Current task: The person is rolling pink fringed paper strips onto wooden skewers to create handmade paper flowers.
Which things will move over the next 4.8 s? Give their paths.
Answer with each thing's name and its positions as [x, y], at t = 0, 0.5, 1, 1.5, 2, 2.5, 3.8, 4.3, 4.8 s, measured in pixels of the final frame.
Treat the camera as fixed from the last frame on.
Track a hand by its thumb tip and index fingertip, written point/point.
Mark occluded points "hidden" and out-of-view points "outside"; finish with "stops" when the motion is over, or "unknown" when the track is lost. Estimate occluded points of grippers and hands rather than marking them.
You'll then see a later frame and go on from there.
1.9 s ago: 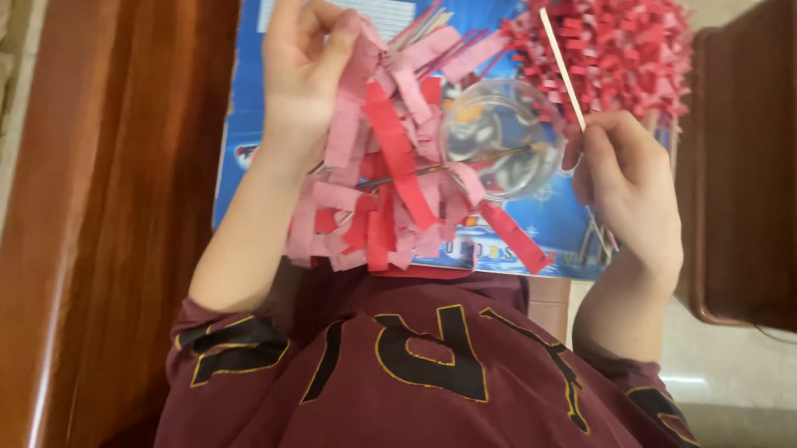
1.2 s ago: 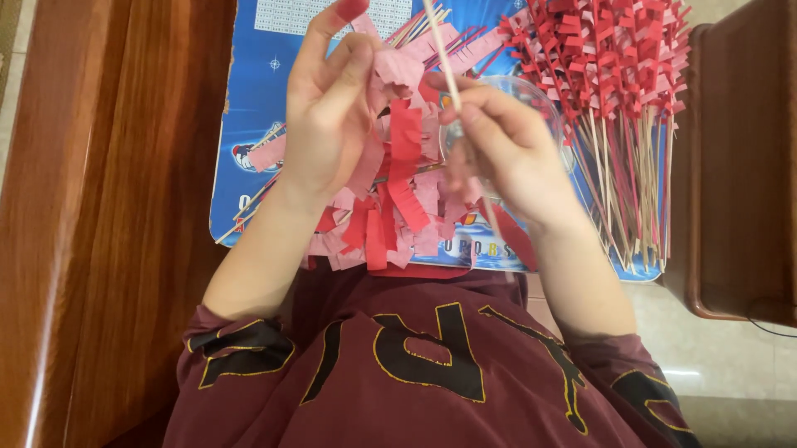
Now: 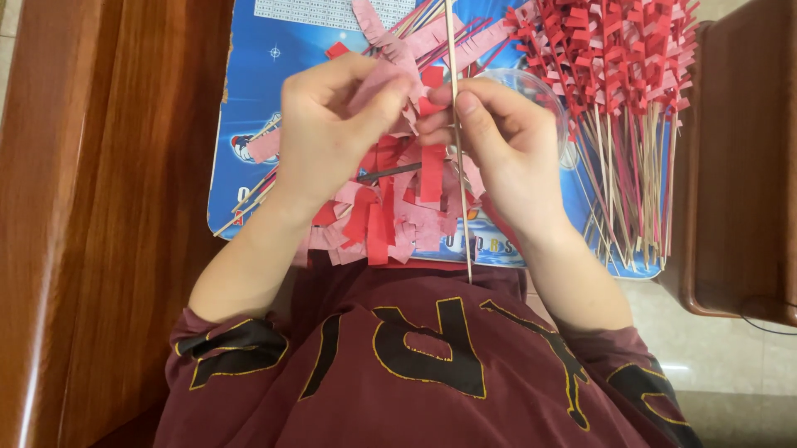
wooden skewer: [458, 134] [428, 116] [433, 118] [456, 136] [603, 135] [608, 180] [579, 198] [568, 196] [567, 198]
pink fringed paper strip: [380, 87] [368, 117] [352, 101] [313, 80] [463, 146] [537, 190] [601, 99] [604, 107] [622, 126]
red fringed paper strip: [432, 143] [401, 116] [380, 161] stops
left hand: [400, 88]/[407, 91] [376, 128]/[377, 131] [365, 103]/[370, 107] [331, 74]/[334, 75] [480, 160]/[493, 122] [558, 214]/[558, 183] [597, 57]/[604, 37] [570, 84]/[584, 66] [571, 94]/[583, 79]
right hand: [467, 98]/[438, 94] [436, 101]/[405, 101] [440, 97]/[410, 104] [457, 94]/[434, 100] [609, 154]/[580, 153] [558, 203]/[558, 200] [573, 206]/[598, 173] [563, 202]/[585, 168] [562, 200]/[583, 169]

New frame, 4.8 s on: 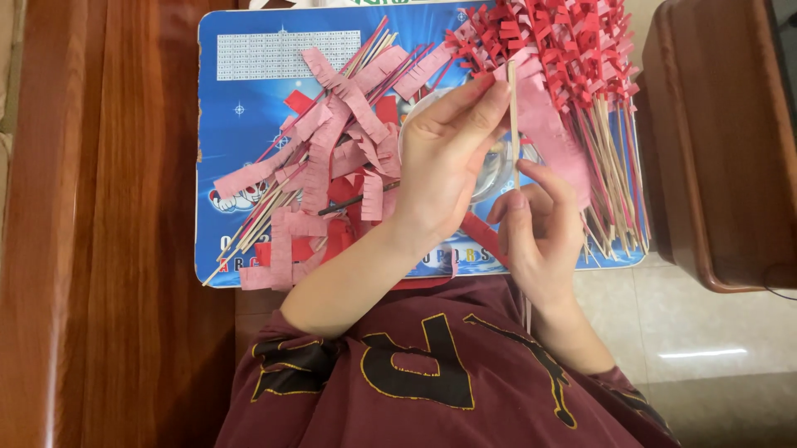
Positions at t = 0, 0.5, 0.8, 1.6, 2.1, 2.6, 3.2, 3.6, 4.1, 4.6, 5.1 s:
wooden skewer: [518, 194] [519, 200] [520, 203] [516, 204] [517, 213] [520, 210] [518, 213] stops
pink fringed paper strip: [543, 122] [544, 114] [542, 115] [532, 121] [532, 132] [530, 129] [528, 133] [528, 134] [525, 137] [519, 140] [514, 142]
left hand: [491, 102]/[499, 87] [500, 103]/[506, 76] [503, 107]/[509, 77] [489, 106]/[501, 88] [484, 122]/[497, 100] [487, 118]/[497, 99] [481, 120]/[492, 99] [478, 122]/[494, 105] [480, 127]/[491, 109] stops
right hand: [515, 197]/[526, 165] [512, 204]/[525, 170] [518, 204]/[527, 173] [514, 208]/[523, 178] [519, 215]/[526, 188] [517, 211]/[527, 185] [520, 215]/[527, 189] [522, 218]/[525, 191] [514, 222]/[523, 195] stops

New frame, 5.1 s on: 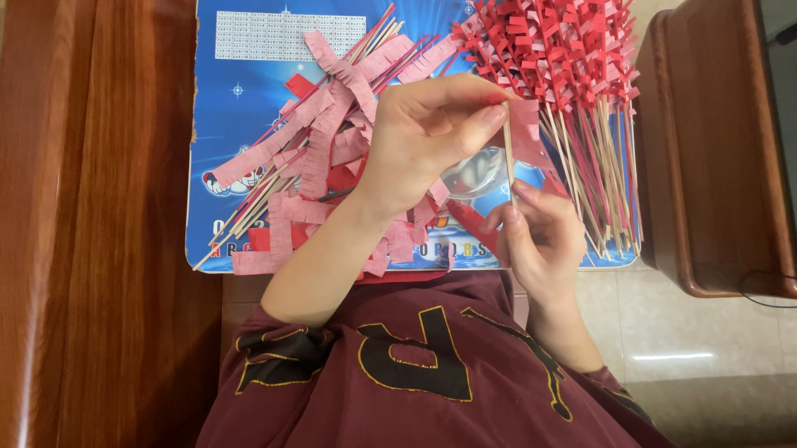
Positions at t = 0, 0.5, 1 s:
pink fringed paper strip: [527, 132] [520, 127] [510, 115]
left hand: [493, 120]/[504, 103] [495, 114]/[511, 95] [487, 102]/[501, 93]

